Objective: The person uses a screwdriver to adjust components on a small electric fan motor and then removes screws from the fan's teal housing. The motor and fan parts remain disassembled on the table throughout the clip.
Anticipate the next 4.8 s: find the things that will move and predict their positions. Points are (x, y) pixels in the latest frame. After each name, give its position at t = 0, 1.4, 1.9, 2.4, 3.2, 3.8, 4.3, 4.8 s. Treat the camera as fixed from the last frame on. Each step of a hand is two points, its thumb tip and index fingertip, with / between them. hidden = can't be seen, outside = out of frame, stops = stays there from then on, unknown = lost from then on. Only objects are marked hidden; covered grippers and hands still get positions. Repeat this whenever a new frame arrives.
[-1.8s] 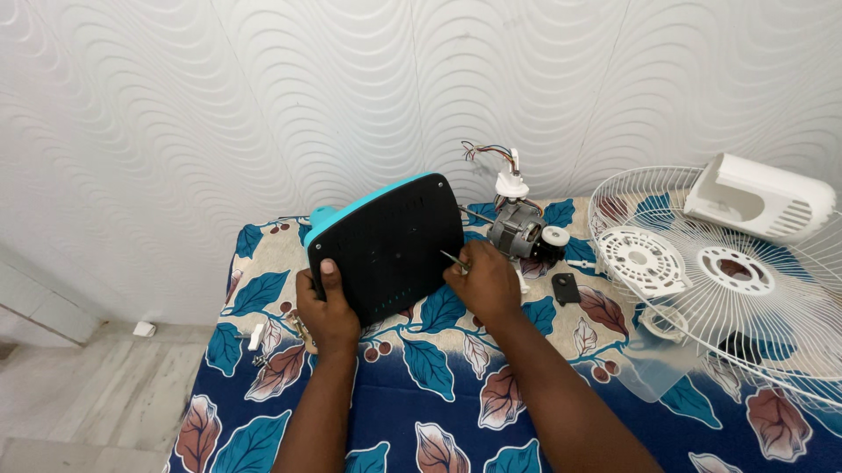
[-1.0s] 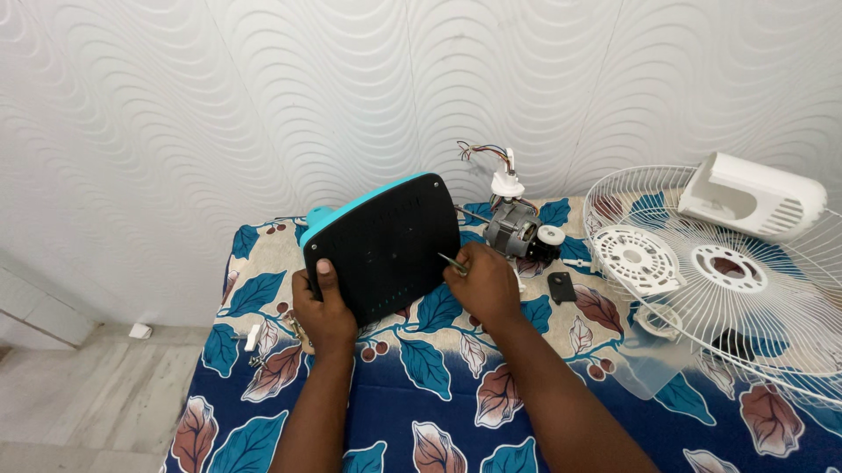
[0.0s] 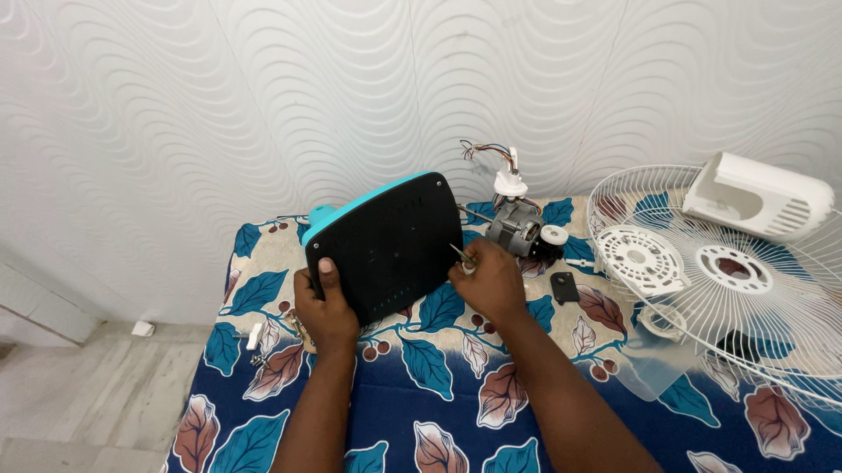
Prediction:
green-handled screwdriver: (464, 260) (462, 263) (460, 262) (467, 259) (479, 247) (466, 257) (463, 260) (459, 259)
left hand: (326, 262)/(332, 277) (326, 262)/(333, 276) (327, 261)/(332, 277) (325, 260)/(329, 277) (421, 281)/(407, 260) (416, 284)/(421, 266) (422, 286)/(425, 274) (413, 286)/(413, 280)
right hand: (456, 266)/(469, 262) (454, 269)/(468, 264) (454, 271)/(465, 261) (457, 257)/(458, 246) (443, 259)/(456, 249) (432, 277)/(449, 258) (432, 281)/(447, 262) (424, 280)/(430, 269)

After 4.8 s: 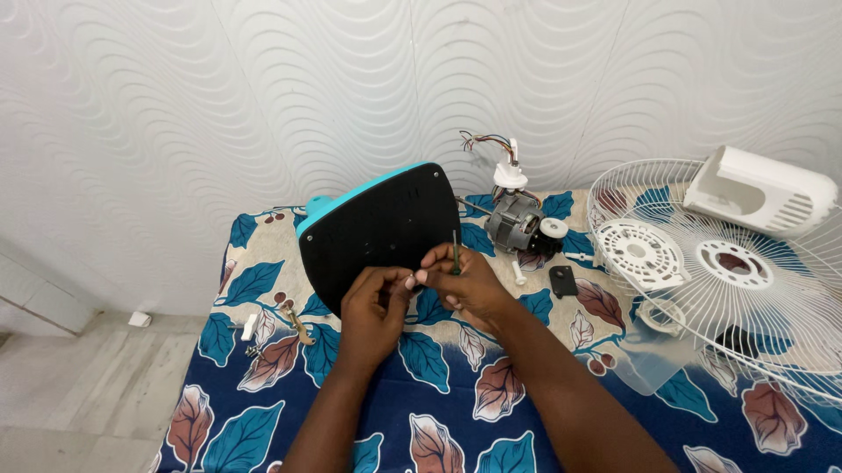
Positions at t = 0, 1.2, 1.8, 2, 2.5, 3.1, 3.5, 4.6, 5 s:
teal fan base with black bottom plate: (378, 234) (378, 234) (378, 234) (378, 234) (378, 234) (376, 239) (379, 238) (362, 223) (362, 220)
green-handled screwdriver: (457, 255) (450, 264) (448, 264) (448, 263) (449, 263) (457, 253) (460, 249) (423, 265) (410, 290)
small circuit board with white connector: (297, 323) (297, 323) (290, 329) (285, 342) (287, 350) (273, 358) stops
left hand: (410, 280)/(410, 275) (272, 368)/(261, 361) (310, 330)/(290, 300) (294, 347)/(277, 334) (252, 337)/(261, 328) (341, 268)/(324, 265) (323, 254)/(322, 245) (326, 262)/(314, 243) (334, 262)/(318, 242)
right hand: (421, 275)/(427, 264) (421, 277)/(421, 273) (427, 271)/(424, 272) (428, 271)/(424, 272) (429, 268)/(424, 269) (436, 263)/(434, 261) (444, 262)/(438, 259) (422, 275)/(420, 268) (404, 299)/(398, 286)

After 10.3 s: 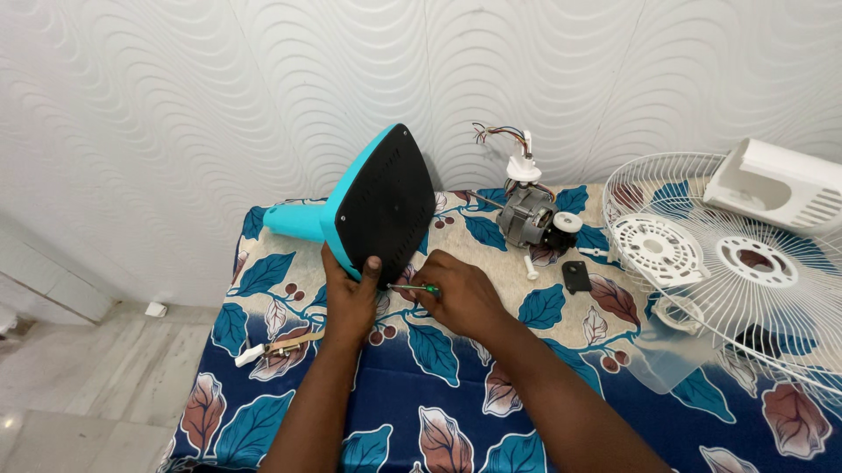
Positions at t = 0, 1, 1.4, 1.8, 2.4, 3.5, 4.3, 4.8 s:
green-handled screwdriver: (421, 288) (419, 287) (415, 286) (418, 287) (416, 289) (419, 288) (428, 275) (433, 272)
small silver screw: (388, 285) (395, 287) (397, 288) (403, 286) (403, 286) (403, 284) (409, 275) (411, 269)
left hand: (377, 255)/(346, 227) (379, 254)/(348, 229) (378, 252)/(349, 229) (381, 255)/(352, 228) (386, 257)/(354, 228) (385, 254)/(353, 228) (386, 260)/(331, 232) (399, 271)/(387, 259)
right hand: (415, 296)/(416, 287) (417, 297)/(416, 284) (415, 295)/(411, 284) (408, 294)/(414, 283) (410, 299)/(412, 282) (409, 296)/(412, 280) (418, 281)/(416, 274) (418, 269)/(414, 266)

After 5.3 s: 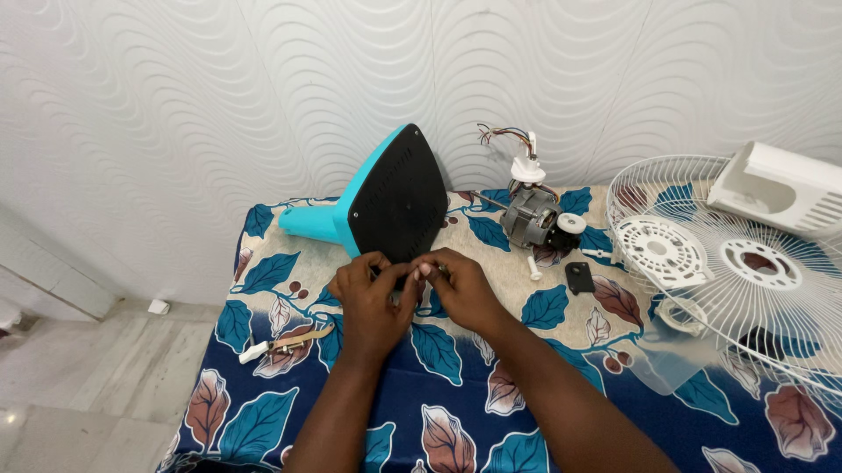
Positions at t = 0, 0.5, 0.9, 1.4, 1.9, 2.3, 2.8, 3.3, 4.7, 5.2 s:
teal fan base with black bottom plate: (385, 204) (385, 204) (385, 204) (385, 204) (385, 204) (385, 204) (388, 206) (383, 209) (374, 224) (380, 218)
green-handled screwdriver: (441, 271) (440, 271) (441, 271) (440, 272) (439, 273) (440, 265) (439, 269) (440, 260) (459, 245) (460, 245)
left hand: (418, 281)/(409, 268) (340, 333)/(330, 328) (294, 349)/(279, 348) (289, 353)/(274, 354) (296, 345)/(275, 346) (355, 276)/(321, 246) (392, 239)/(349, 208) (355, 239)/(330, 223) (316, 236)/(304, 225) (343, 236)/(333, 216)
right hand: (421, 269)/(414, 270) (418, 267)/(417, 265) (417, 269)/(416, 266) (418, 270)/(418, 269) (425, 273)/(420, 263) (433, 264)/(419, 255) (422, 265)/(415, 248) (426, 266)/(424, 244) (444, 246)/(473, 205) (448, 247)/(481, 197)

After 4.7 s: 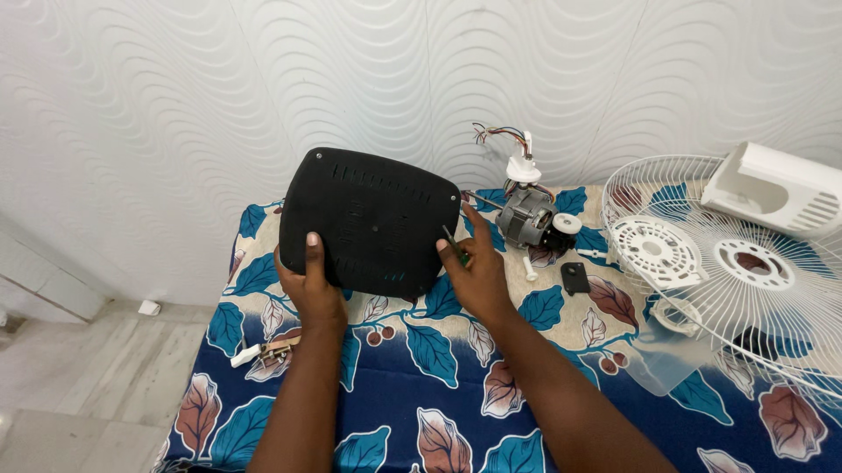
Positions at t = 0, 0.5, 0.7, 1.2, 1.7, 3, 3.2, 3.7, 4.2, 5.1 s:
teal fan base with black bottom plate: (370, 223) (376, 218) (376, 216) (375, 209) (375, 209) (398, 209) (400, 209) (417, 207) (381, 203) (365, 206)
green-handled screwdriver: (455, 244) (456, 244) (456, 246) (455, 246) (467, 247) (441, 264) (437, 266) (436, 266) (432, 267) (418, 279)
left hand: (311, 235)/(298, 224) (338, 235)/(328, 215) (348, 239)/(344, 219) (370, 255)/(344, 225) (329, 244)/(337, 217) (353, 244)/(354, 223) (353, 240)/(356, 220) (389, 253)/(375, 229) (376, 255)/(346, 229) (364, 259)/(331, 229)
right hand: (441, 245)/(469, 204) (444, 246)/(477, 195) (442, 246)/(476, 195) (440, 246)/(472, 213) (449, 240)/(459, 222) (426, 266)/(436, 275) (423, 269)/(433, 274) (423, 274)/(432, 276) (432, 282)/(418, 260) (418, 289)/(413, 278)

